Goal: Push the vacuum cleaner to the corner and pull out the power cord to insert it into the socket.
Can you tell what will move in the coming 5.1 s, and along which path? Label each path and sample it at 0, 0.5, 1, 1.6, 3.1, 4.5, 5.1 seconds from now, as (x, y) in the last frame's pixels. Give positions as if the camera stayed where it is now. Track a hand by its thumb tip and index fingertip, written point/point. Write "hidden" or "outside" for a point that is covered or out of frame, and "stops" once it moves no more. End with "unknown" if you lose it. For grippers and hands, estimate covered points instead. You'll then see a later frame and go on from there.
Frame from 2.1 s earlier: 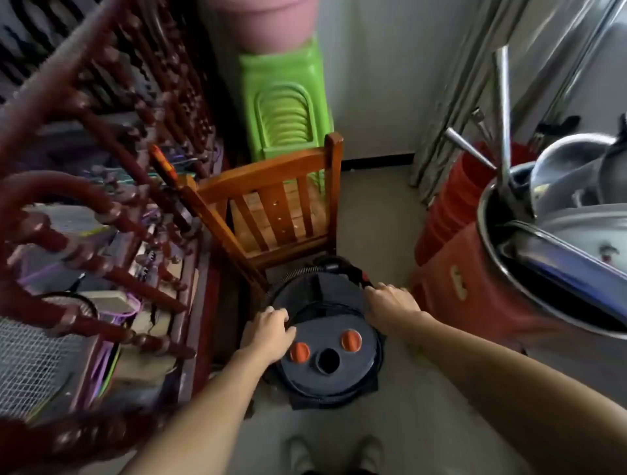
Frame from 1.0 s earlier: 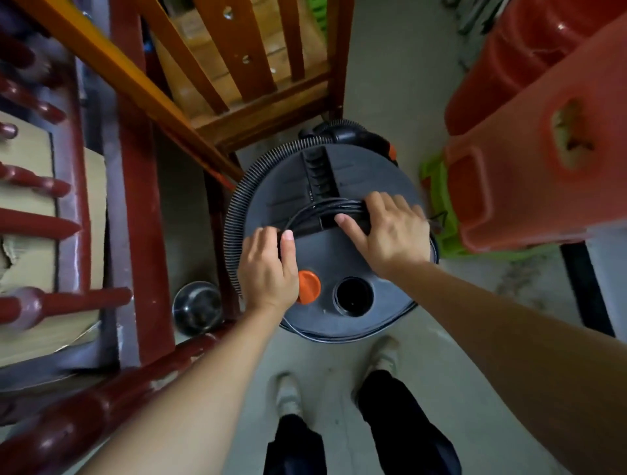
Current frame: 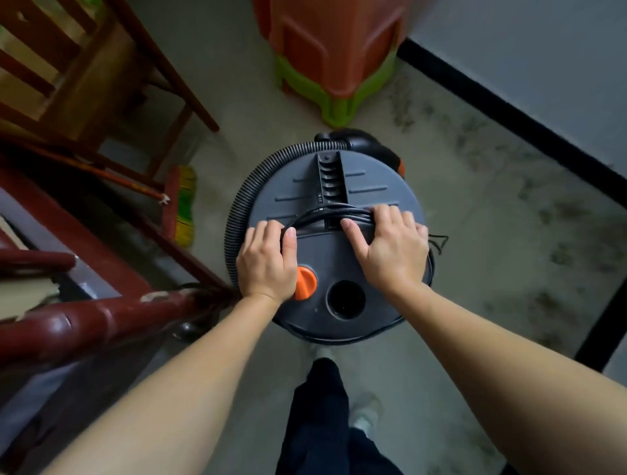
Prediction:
gray canister vacuum cleaner: (335, 247) (338, 312) (312, 373) (243, 443) outside stops
black power cord: (328, 211) (364, 325) (311, 432) outside hidden outside (390, 466)
black ribbed vacuum hose with nozzle: (257, 178) (318, 257) (290, 349) outside outside stops
left hand: (289, 229)/(280, 242) (318, 331)/(303, 334) (262, 428)/(251, 416) outside unknown
right hand: (348, 220)/(375, 227) (381, 346)/(400, 346) (321, 464)/(344, 467) outside outside outside (616, 397)/(617, 420)

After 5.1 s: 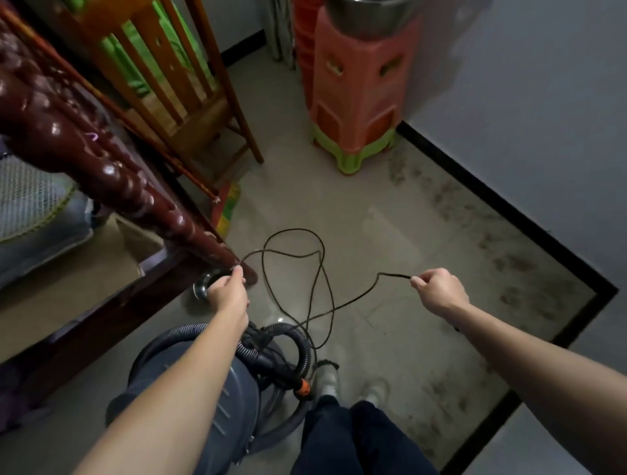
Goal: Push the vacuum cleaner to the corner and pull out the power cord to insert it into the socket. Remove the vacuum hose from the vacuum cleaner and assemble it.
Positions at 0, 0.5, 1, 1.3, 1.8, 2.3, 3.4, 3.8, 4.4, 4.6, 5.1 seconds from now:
black power cord: (309, 284) (334, 287) (410, 288) (430, 304) (460, 301) (462, 318) (464, 317) (465, 273) (341, 307) stops
left hand: (237, 269)/(244, 283) (336, 241)/(348, 238) (566, 231)/(552, 249) (621, 256)/(606, 263) (582, 285)/(572, 286) (557, 302)/(551, 304) (554, 301)/(551, 303) (527, 284)/(524, 284) (511, 261)/(503, 262) (465, 269)/(459, 269) (278, 324)/(278, 324)
right hand: (414, 276)/(417, 291) (477, 232)/(493, 266) outside outside outside (619, 364)/(607, 364) outside/(623, 372) (599, 349)/(595, 347) (549, 307)/(544, 309) (533, 309)/(527, 310) (373, 326)/(374, 325)

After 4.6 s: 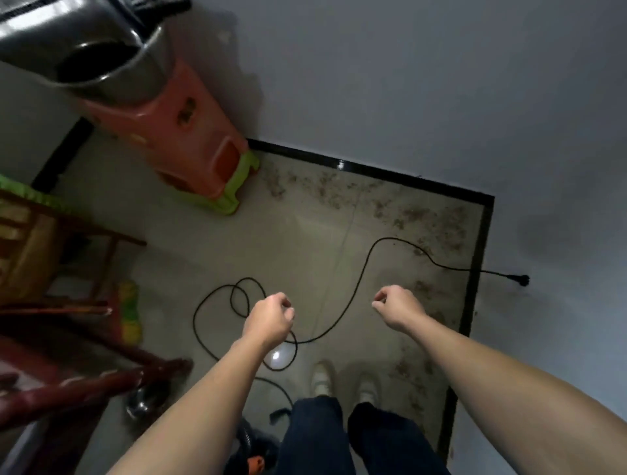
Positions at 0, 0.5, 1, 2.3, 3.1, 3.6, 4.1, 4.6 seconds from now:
gray canister vacuum cleaner: (245, 462) (245, 462) outside outside stops
black ribbed vacuum hose with nozzle: (250, 446) (250, 446) (189, 421) outside outside outside outside (303, 464)
left hand: (289, 306)/(289, 305) outside outside outside outside outside outside outside
right hand: (374, 300)/(374, 302) (235, 412)/(242, 406) outside outside outside outside outside outside

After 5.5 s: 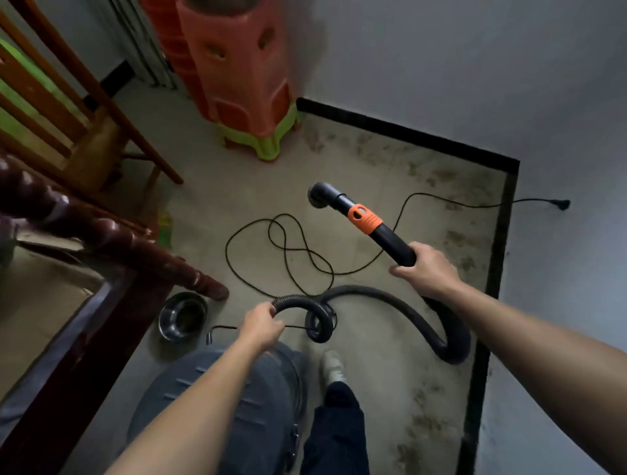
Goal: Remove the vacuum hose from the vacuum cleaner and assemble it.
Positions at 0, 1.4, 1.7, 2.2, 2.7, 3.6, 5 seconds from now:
black ribbed vacuum hose with nozzle: (392, 302) (342, 246) (345, 240) (336, 205) (328, 155) (312, 30) (321, 43)
left hand: (280, 321)/(278, 314) (308, 282)/(308, 269) (294, 276)/(295, 264) (290, 251)/(287, 242) (290, 219)/(286, 212) (296, 63)/(285, 46) (296, 36)/(301, 24)
right hand: (389, 268)/(402, 261) (341, 268)/(345, 278) (357, 227)/(356, 231) (361, 169)/(355, 177) (351, 94)/(338, 113) outside/(315, 21) (359, 27)/(356, 39)

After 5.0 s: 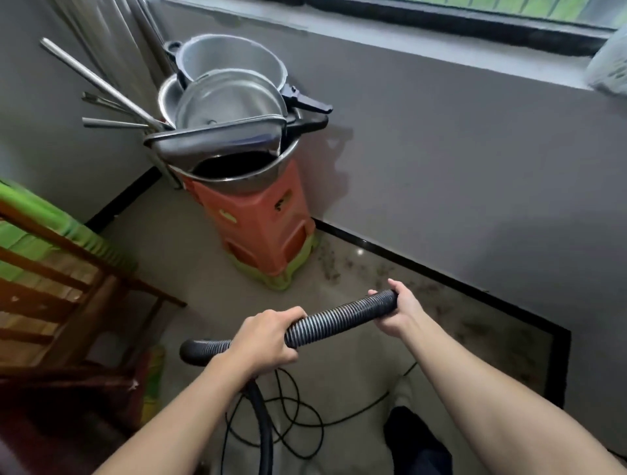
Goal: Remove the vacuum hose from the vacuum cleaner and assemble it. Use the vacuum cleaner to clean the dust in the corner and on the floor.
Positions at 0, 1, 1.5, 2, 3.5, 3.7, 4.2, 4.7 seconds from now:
black ribbed vacuum hose with nozzle: (328, 323) (310, 318) (313, 319) (330, 303) (307, 307) (313, 308) (311, 316) (311, 305)
left hand: (292, 349)/(302, 321) (298, 328)/(303, 312) (309, 324)/(309, 318) (327, 309)/(324, 302) (301, 314)/(300, 308) (304, 316)/(304, 308) (299, 323)/(300, 314) (302, 312)/(302, 305)
right hand: (379, 280)/(374, 292) (332, 262)/(342, 267) (343, 266)/(345, 265) (340, 253)/(341, 248) (342, 268)/(343, 266) (342, 273)/(343, 270) (336, 282)/(338, 280) (352, 274)/(354, 272)

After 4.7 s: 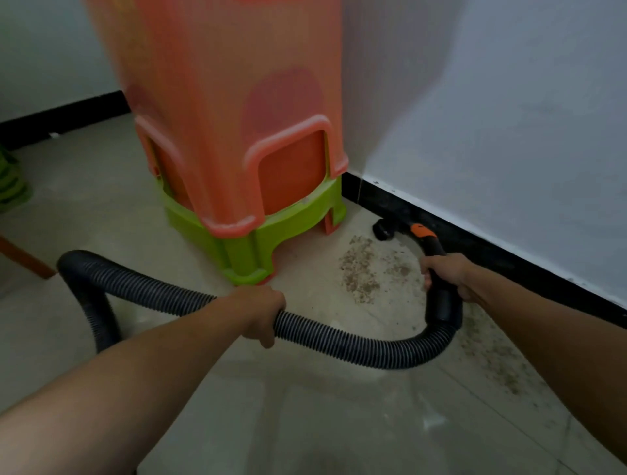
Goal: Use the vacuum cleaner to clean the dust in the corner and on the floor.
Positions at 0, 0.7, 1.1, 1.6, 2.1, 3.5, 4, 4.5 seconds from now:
black ribbed vacuum hose with nozzle: (299, 330) (302, 346) (340, 343) (307, 351) (349, 354) (311, 368) (322, 373) (309, 358)
left hand: (269, 343)/(276, 323) (274, 357)/(282, 336) (312, 353)/(319, 335) (275, 357)/(287, 341) (314, 360)/(324, 342) (273, 370)/(287, 352) (285, 383)/(295, 356) (268, 363)/(280, 341)
right hand: (421, 277)/(424, 275) (409, 279)/(415, 275) (479, 300)/(487, 299) (429, 283)/(436, 276) (480, 328)/(480, 322) (421, 310)/(427, 298) (439, 331)/(441, 319) (443, 319)/(451, 308)

